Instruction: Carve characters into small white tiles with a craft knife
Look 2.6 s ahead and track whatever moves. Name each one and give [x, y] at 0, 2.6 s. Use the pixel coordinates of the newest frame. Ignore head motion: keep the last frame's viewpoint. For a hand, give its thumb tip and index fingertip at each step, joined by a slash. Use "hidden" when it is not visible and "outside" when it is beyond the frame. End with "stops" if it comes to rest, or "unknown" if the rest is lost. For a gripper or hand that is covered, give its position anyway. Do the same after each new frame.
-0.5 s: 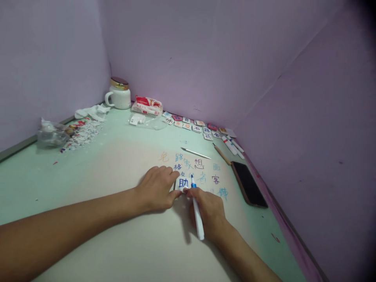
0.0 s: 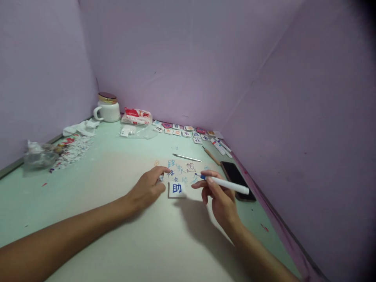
white marker with blue band: [223, 183] [190, 201]
left hand: [162, 186]/[170, 173] [168, 190]/[178, 184]
right hand: [208, 176]/[201, 175] [174, 198]/[172, 206]

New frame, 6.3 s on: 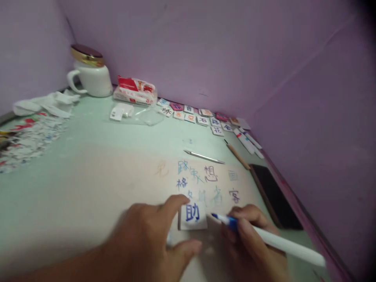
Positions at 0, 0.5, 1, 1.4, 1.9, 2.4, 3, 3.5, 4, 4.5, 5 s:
white marker with blue band: [267, 238] [255, 233] [242, 226] [236, 223] [234, 222] [239, 223] [241, 222] [248, 255] [230, 247] [222, 244] [223, 251]
left hand: [189, 238]/[185, 204] [183, 227]/[182, 199] [183, 229]/[183, 205] [182, 231]/[182, 205] [182, 230]/[182, 204] [183, 230]/[182, 204] [183, 230]/[182, 201] [188, 244]/[196, 201] [196, 269]/[213, 221] [197, 232]/[200, 199] outside/[218, 218]
right hand: [237, 224]/[235, 227] [221, 218]/[217, 220] [210, 211]/[208, 220] [206, 212]/[205, 221] [204, 210]/[203, 218] [207, 212]/[207, 222] [210, 210]/[211, 222] [210, 246]/[209, 250] [196, 248]/[199, 247] [204, 257]/[194, 244] [200, 255]/[188, 247]

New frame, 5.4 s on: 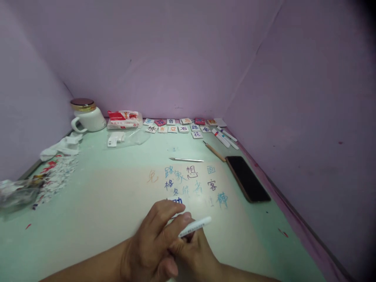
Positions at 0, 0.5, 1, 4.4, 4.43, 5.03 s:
white marker with blue band: [193, 227] [219, 153] [214, 144] stops
silver craft knife: [187, 160] [187, 160] [187, 160] [180, 165] [182, 163] [215, 183]
left hand: [174, 280]/[190, 220] [152, 212]/[156, 185] [155, 206]/[158, 185] [167, 213]/[170, 194] [167, 213]/[170, 194] [171, 215]/[175, 194]
right hand: [164, 237]/[161, 238] [214, 156]/[207, 148] [234, 149]/[239, 138] [189, 166]/[186, 167] [190, 166]/[186, 166] [201, 185]/[203, 173]

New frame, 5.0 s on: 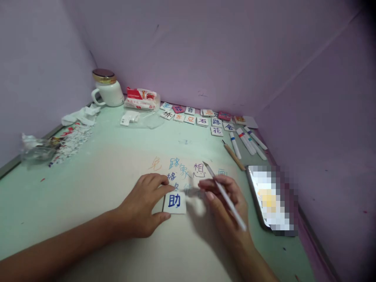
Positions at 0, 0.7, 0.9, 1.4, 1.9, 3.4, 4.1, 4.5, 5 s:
silver craft knife: [224, 196] [225, 195] [225, 190] [216, 194] [214, 192] [209, 203] [211, 206] [215, 209] [216, 209]
left hand: [165, 211]/[174, 191] [166, 210]/[177, 190] [167, 210]/[177, 191] [170, 211]/[178, 192] [174, 210]/[179, 192] stops
right hand: [206, 193]/[212, 179] [207, 189]/[205, 184] [213, 187]/[207, 192] [199, 189]/[196, 193] [200, 188]/[196, 195] [187, 197]/[185, 200] stops

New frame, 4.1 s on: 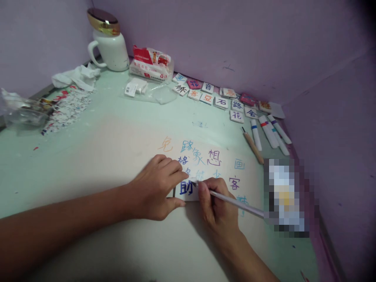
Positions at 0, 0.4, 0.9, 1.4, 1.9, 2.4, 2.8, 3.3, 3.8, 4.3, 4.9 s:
silver craft knife: [231, 201] [237, 205] [239, 204] [233, 205] [234, 205] [234, 206] [235, 203] [242, 187] [237, 190] [235, 194] [243, 188]
right hand: [202, 186]/[199, 192] [202, 187]/[200, 193] [203, 188]/[199, 191] [199, 186]/[196, 191] [201, 186]/[197, 192] [200, 188]/[197, 195] [201, 188]/[199, 195] [211, 180]/[205, 185] [208, 182]/[203, 187] [205, 185]/[202, 190] [212, 180]/[206, 187]

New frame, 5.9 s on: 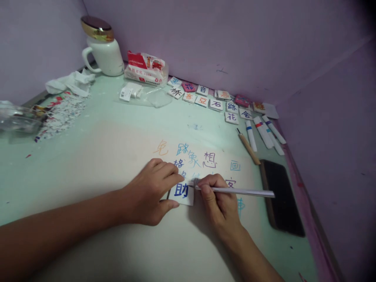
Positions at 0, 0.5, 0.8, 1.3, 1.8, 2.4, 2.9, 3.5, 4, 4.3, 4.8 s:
silver craft knife: [233, 190] [232, 194] [230, 190] [228, 188] [227, 187] [228, 196] [230, 198] [227, 203] [227, 200] [226, 203] [226, 205]
right hand: [205, 185]/[199, 191] [201, 188]/[199, 194] [202, 186]/[201, 192] [203, 184]/[203, 193] [204, 183]/[202, 192] [203, 185]/[201, 196] [204, 186]/[205, 199] [201, 190]/[201, 202] [202, 189]/[203, 202] [200, 191]/[202, 202] [201, 192]/[201, 204]

